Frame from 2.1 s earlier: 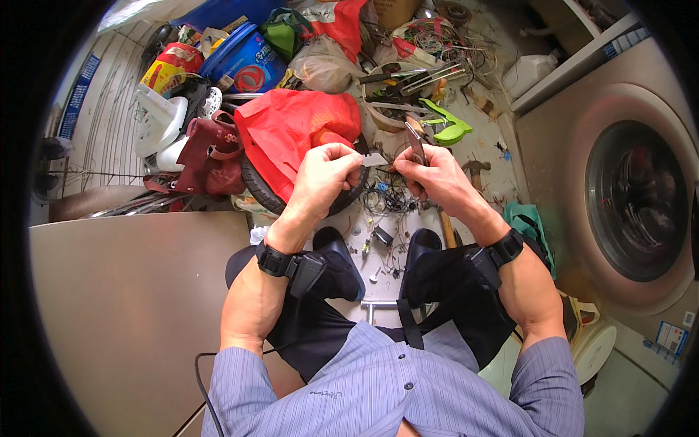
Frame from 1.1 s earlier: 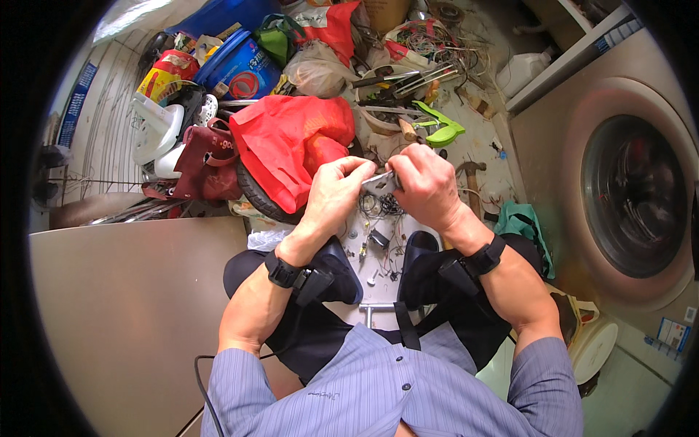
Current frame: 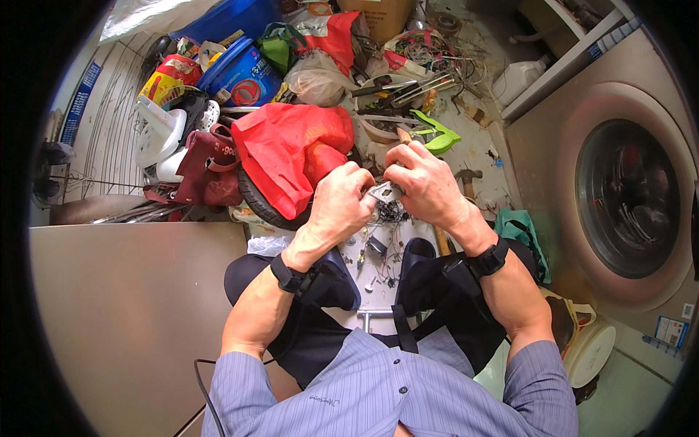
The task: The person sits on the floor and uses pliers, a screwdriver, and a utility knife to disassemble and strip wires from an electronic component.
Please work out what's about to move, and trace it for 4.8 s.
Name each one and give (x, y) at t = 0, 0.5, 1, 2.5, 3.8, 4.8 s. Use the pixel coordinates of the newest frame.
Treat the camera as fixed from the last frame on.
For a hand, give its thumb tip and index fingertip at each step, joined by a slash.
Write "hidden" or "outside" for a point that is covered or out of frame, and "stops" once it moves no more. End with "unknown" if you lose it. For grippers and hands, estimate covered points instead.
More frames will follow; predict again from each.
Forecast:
metal utility knife: (386, 192) (401, 166) (393, 174) (382, 183) (378, 174) (378, 173)
small steel blade: hidden (374, 175) (365, 176) (366, 179) (359, 171) (359, 169)
left hand: (370, 191)/(369, 182) (363, 175)/(359, 173) (352, 173)/(350, 173) (359, 164)/(362, 168) (353, 159)/(357, 161) (353, 162)/(358, 167)
right hand: (399, 187)/(391, 178) (390, 178)/(397, 169) (393, 187)/(398, 166) (380, 200)/(379, 168) (380, 192)/(384, 160) (387, 187)/(391, 169)

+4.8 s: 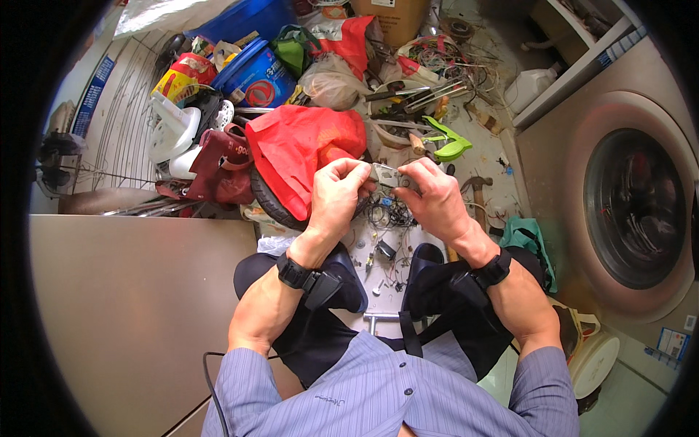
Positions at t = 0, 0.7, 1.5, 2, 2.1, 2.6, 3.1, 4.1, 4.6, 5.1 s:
metal utility knife: (390, 177) (395, 177) (401, 173) (404, 171) (402, 168) (397, 172) stops
right hand: (399, 191)/(403, 173) (404, 190)/(406, 170) (414, 188)/(412, 164) (411, 184)/(416, 164) (409, 183)/(416, 162) (400, 189)/(401, 174) (398, 192)/(398, 178) (395, 194)/(397, 180) (399, 192)/(405, 175) (399, 192)/(404, 169)

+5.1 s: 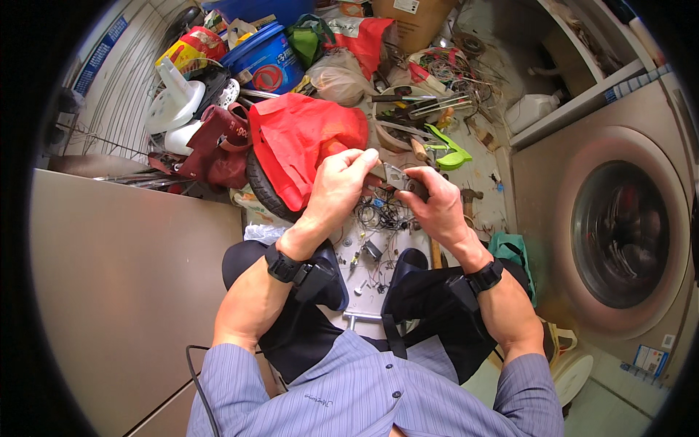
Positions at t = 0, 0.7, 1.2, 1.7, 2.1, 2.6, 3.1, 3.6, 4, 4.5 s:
metal utility knife: (399, 178) (400, 179) (397, 181) (396, 179) (417, 170) (441, 173) (439, 187) (424, 192) (417, 196) (420, 195)
small steel blade: (379, 170) (384, 171) (380, 172) (377, 173) (403, 157) (428, 153) (430, 171) (423, 174) (416, 177) (408, 181)
black electronic component: (371, 251) (371, 251) (371, 251) (371, 251) (371, 251) (370, 254) (375, 244) (400, 197) (394, 203) (404, 206)
left hand: (375, 154)/(380, 164) (376, 167)/(380, 174) (379, 171)/(381, 178) (368, 163)/(371, 170) (366, 192)/(362, 195) (368, 249)/(361, 260) (378, 247)/(371, 250) (400, 207)/(380, 206) (399, 221)/(376, 199) (406, 223)/(389, 206)
right hand: (401, 194)/(409, 172) (401, 195)/(413, 156) (402, 197)/(408, 168) (399, 197)/(405, 172) (420, 176)/(418, 175) (437, 176)/(436, 180) (420, 202)/(425, 195) (410, 207)/(412, 204) (400, 211)/(409, 199) (408, 210)/(415, 207)

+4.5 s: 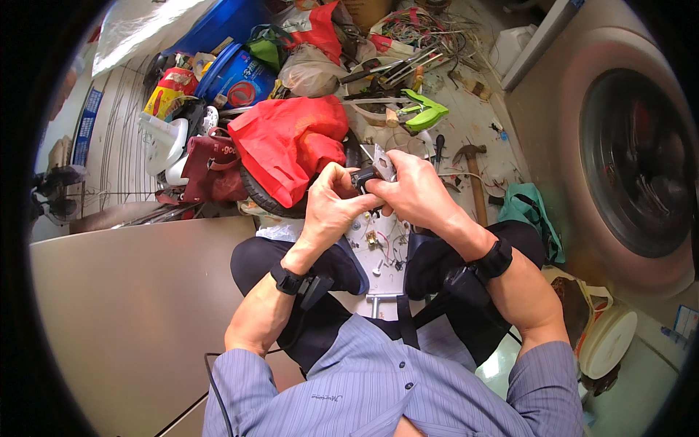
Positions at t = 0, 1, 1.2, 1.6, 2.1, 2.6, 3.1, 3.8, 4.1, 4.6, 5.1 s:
metal utility knife: (384, 164) (396, 153) (388, 159) (380, 170) (381, 171) (381, 175) (374, 192) (375, 197) stops
small steel blade: (368, 153) (382, 141) (375, 149) (359, 165) (362, 165) (361, 171) (359, 192) stops
black electronic component: (366, 179) (347, 187) (341, 186) (337, 182) (342, 181) (340, 178) (337, 184) (340, 191) stops
left hand: (377, 196)/(357, 182) (370, 195)/(365, 172) (363, 192)/(358, 169) (360, 195)/(356, 176) (361, 190)/(359, 177) (356, 185)/(353, 177) (366, 201)/(358, 179) (375, 208)/(356, 192) (374, 209)/(357, 197) (370, 209)/(350, 195) (368, 205)/(354, 192)
right hand: (373, 182)/(385, 177) (375, 169)/(384, 166) (376, 171)/(382, 175) (376, 177)/(376, 167) (377, 177)/(380, 170) (377, 180)/(380, 172) (382, 193)/(374, 182) (383, 198)/(388, 193) stops

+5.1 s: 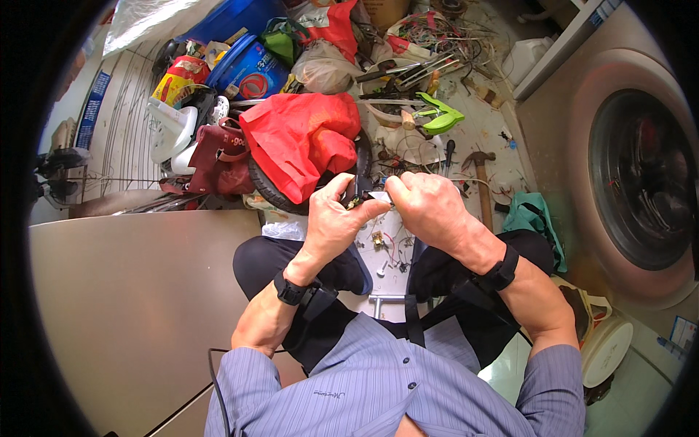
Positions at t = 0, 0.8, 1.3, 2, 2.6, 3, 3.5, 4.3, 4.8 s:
metal utility knife: (390, 198) (386, 193) (397, 185) (412, 174) (394, 188) (393, 198) (392, 193) (412, 161) (459, 120)
small steel blade: (378, 196) (375, 192) (377, 194) (399, 170) (380, 185) (381, 197) (379, 192) (402, 147) hidden
black electronic component: (357, 191) (354, 190) (357, 191) (352, 180) (365, 189) (365, 197) (363, 197) (351, 180) (347, 161)
left hand: (386, 205)/(371, 191) (385, 201)/(360, 190) (387, 202)/(359, 191) (371, 183)/(362, 179) (381, 191)/(385, 198) (383, 209)/(374, 218) (382, 206)/(373, 211) (374, 184)/(361, 183) (354, 141)/(360, 157)
right hand: (397, 200)/(402, 196) (397, 197)/(399, 193) (397, 199)/(401, 197) (415, 181)/(420, 174) (406, 188)/(397, 177) (397, 193)/(401, 188) (398, 183)/(391, 172) (395, 168)/(400, 170) (451, 130)/(452, 141)

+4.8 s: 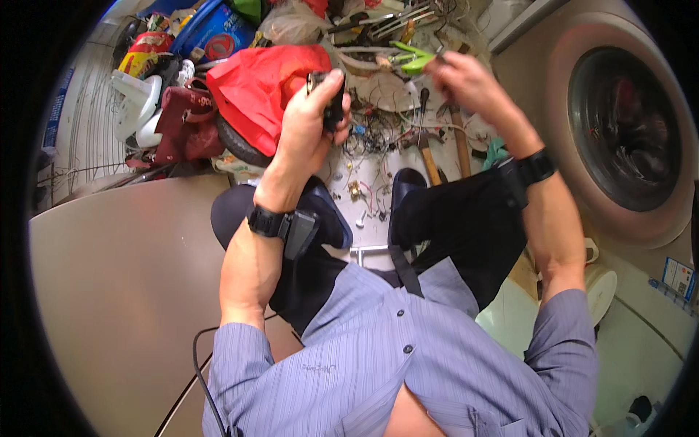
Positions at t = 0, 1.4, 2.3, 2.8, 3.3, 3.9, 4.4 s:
black electronic component: (328, 95) (319, 121) (330, 86) (308, 76) (313, 107) (275, 121) (276, 124)
blue and yellow handled pliers: hidden hidden hidden (514, 146) (438, 54) (343, 120) (340, 120)
left hand: (335, 73)/(341, 90) (331, 122)/(332, 120) (354, 85)/(347, 90) (327, 66)/(321, 78) (323, 112)/(321, 98) (289, 126)/(282, 113) (291, 128)/(278, 115)
right hand: (432, 68)/(432, 79) (452, 224)/(453, 227) (463, 249)/(461, 247) (528, 150)/(504, 134) (428, 70)/(409, 82) (356, 143)/(358, 130) (360, 137)/(358, 104)

